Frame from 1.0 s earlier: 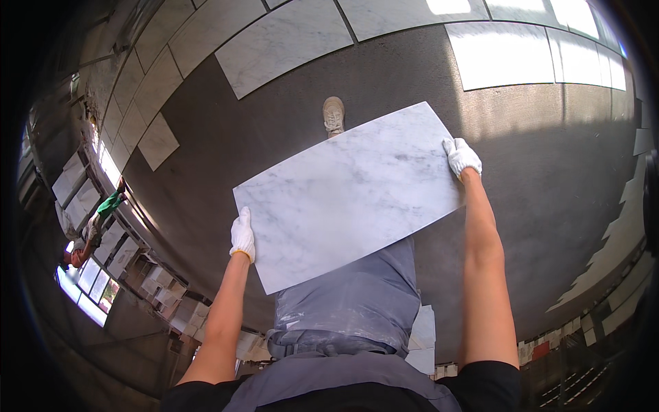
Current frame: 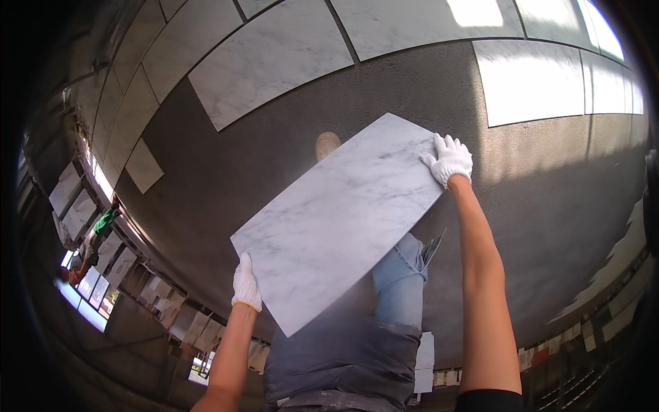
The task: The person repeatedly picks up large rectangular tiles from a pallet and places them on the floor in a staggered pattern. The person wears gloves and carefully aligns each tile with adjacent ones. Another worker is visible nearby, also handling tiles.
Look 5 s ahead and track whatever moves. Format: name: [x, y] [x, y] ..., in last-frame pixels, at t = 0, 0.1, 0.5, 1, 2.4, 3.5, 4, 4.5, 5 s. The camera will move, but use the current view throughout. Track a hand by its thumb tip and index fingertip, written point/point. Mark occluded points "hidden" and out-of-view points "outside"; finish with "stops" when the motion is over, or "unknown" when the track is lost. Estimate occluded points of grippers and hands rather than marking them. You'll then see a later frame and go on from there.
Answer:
large rectangular white marble tile: [338, 214] [342, 224] [437, 270] [509, 311] [590, 138] [572, 148] [474, 163] [386, 120] [401, 112]
left hand: [246, 252]/[257, 252] [246, 253]/[257, 253] [299, 264]/[308, 255] [343, 235]/[336, 215] [428, 52]/[421, 40] [433, 54]/[418, 45] [334, 180]/[320, 174] [331, 158]/[320, 156] [345, 148]/[327, 145]
right hand: [425, 157]/[441, 135] [428, 171]/[459, 150] [411, 251]/[402, 246] [414, 232]/[399, 225] [451, 158]/[431, 155] [449, 157]/[426, 159] [410, 231]/[425, 220] [413, 275]/[431, 263] [441, 290]/[460, 274]

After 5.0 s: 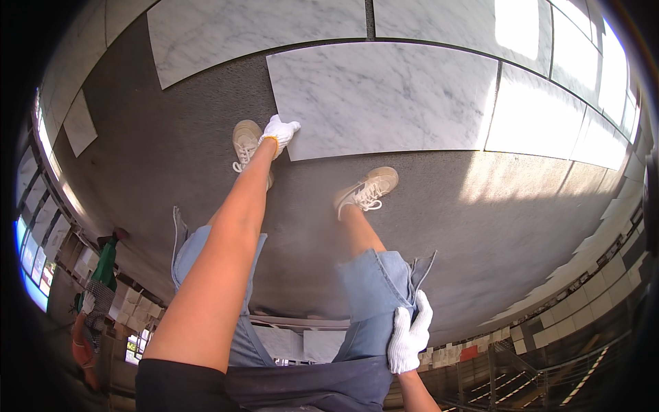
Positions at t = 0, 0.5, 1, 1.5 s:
left hand: [299, 125]/[278, 118] [275, 115]/[271, 113] [217, 208]/[214, 196] [309, 235]/[313, 236]
right hand: [401, 310]/[422, 293] [399, 285]/[417, 270] [379, 195]/[396, 181] [485, 153]/[484, 146]

